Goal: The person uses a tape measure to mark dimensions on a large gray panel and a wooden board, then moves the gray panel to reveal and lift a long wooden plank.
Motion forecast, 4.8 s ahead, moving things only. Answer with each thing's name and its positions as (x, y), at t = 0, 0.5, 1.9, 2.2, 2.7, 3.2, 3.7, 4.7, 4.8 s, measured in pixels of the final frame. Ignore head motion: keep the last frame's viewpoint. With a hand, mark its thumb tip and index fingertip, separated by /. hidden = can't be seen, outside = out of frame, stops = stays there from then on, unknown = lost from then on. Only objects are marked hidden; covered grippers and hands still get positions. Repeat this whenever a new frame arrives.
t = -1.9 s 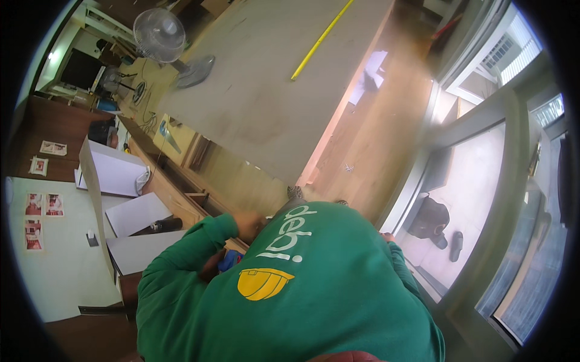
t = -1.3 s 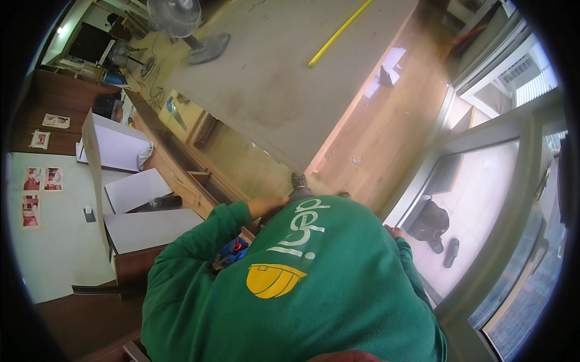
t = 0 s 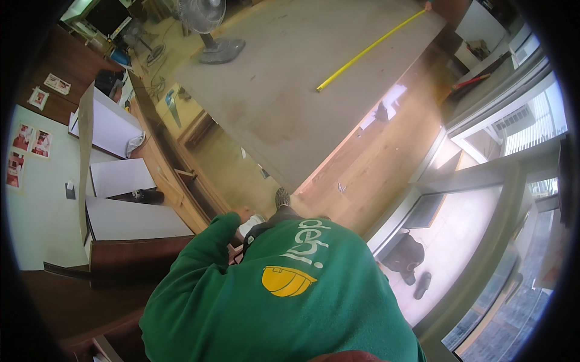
right hand: (365, 257)/(369, 265) (365, 254)/(365, 257) stops

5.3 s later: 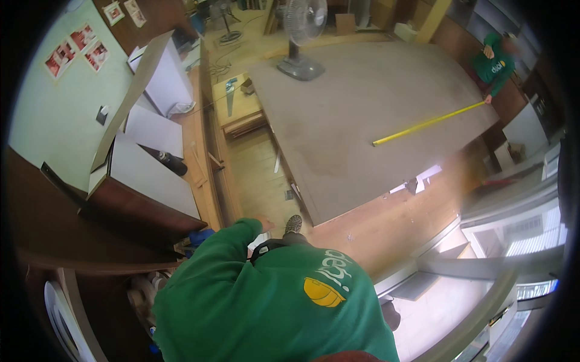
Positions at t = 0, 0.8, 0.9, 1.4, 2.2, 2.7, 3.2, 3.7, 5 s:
left hand: (275, 225)/(266, 226) (258, 224)/(252, 226) (258, 216)/(251, 216) (249, 196)/(245, 198) (238, 199)/(236, 203) (237, 206)/(235, 207) (243, 194)/(239, 198) (248, 188)/(243, 191) (246, 190)/(241, 194)

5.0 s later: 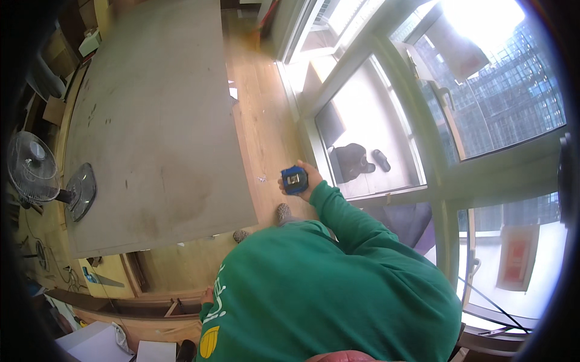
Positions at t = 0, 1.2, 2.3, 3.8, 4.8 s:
blue and black tape measure: (294, 180) (316, 149) hidden (287, 48) hidden
left hand: (209, 286)/(212, 291) (273, 263)/(270, 264) (216, 160)/(203, 165) (233, 88)/(233, 98) (213, 30)/(211, 34)
right hand: (300, 162)/(285, 173) (305, 143)/(308, 147) (327, 132)/(325, 133) (282, 47)/(281, 50) (285, 31)/(286, 34)

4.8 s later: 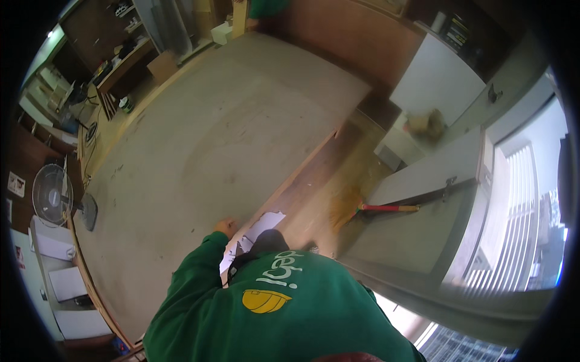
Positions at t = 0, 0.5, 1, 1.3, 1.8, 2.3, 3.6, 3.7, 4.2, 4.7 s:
blue and black tape measure: hidden hidden (381, 142) (363, 96) (343, 80) (332, 88) (331, 87) (331, 87) (318, 87) (318, 87)
yellow pencil: hidden hidden hidden hidden (343, 80) (329, 89) (342, 89) (338, 89) stops
left hand: (235, 223)/(233, 223) (248, 193)/(246, 196) (263, 129)/(260, 131) (258, 174)/(255, 179) (342, 189)/(339, 197) (346, 180)/(345, 188) (330, 162)/(329, 169) (326, 164)/(326, 171) (336, 167)/(334, 175) (333, 160)/(332, 167)
right hand: (343, 281)/(344, 280) (366, 218)/(369, 221) (381, 140)/(379, 144) (360, 95)/(357, 98) (342, 90)/(337, 83) (334, 97)/(324, 88) (337, 97)/(338, 88) (333, 96)/(334, 89) (332, 94)/(325, 91) (339, 94)/(335, 94)

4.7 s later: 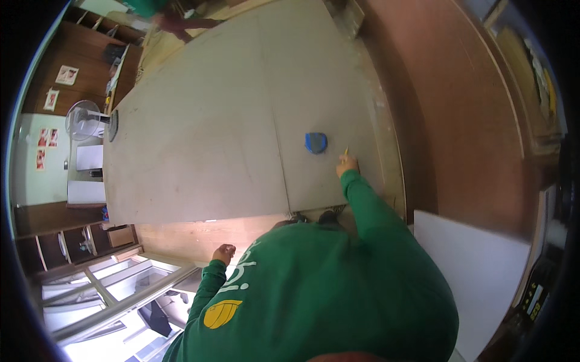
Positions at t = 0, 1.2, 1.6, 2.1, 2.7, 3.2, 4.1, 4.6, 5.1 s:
blue and black tape measure: (316, 142) (316, 142) (316, 142) (299, 145) (344, 161) (560, 201) (549, 192) hidden hidden
yellow pencil: (346, 153) (327, 147) (328, 141) (300, 127) (366, 143) hidden hidden hidden hidden
left hand: (233, 247)/(232, 248) (228, 250)/(227, 251) (233, 256)/(231, 256) (220, 252)/(224, 255) (224, 215)/(225, 218) (234, 201)/(234, 201) (241, 220)/(239, 222) (241, 227)/(239, 227) (247, 237)/(245, 238)
right hand: (341, 166)/(341, 160) (325, 158)/(331, 153) (329, 153)/(332, 150) (303, 156)/(308, 134) (338, 175)/(360, 154) unknown

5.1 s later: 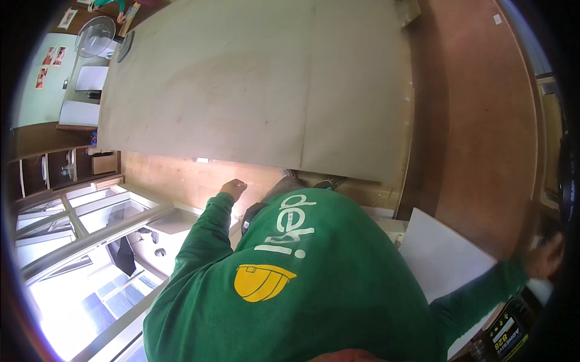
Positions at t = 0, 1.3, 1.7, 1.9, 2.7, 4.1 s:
left hand: (245, 186)/(242, 186) (254, 189)/(253, 192) (284, 212)/(279, 212) (291, 208)/(288, 208) (347, 172)/(336, 169) (366, 130)/(359, 134)

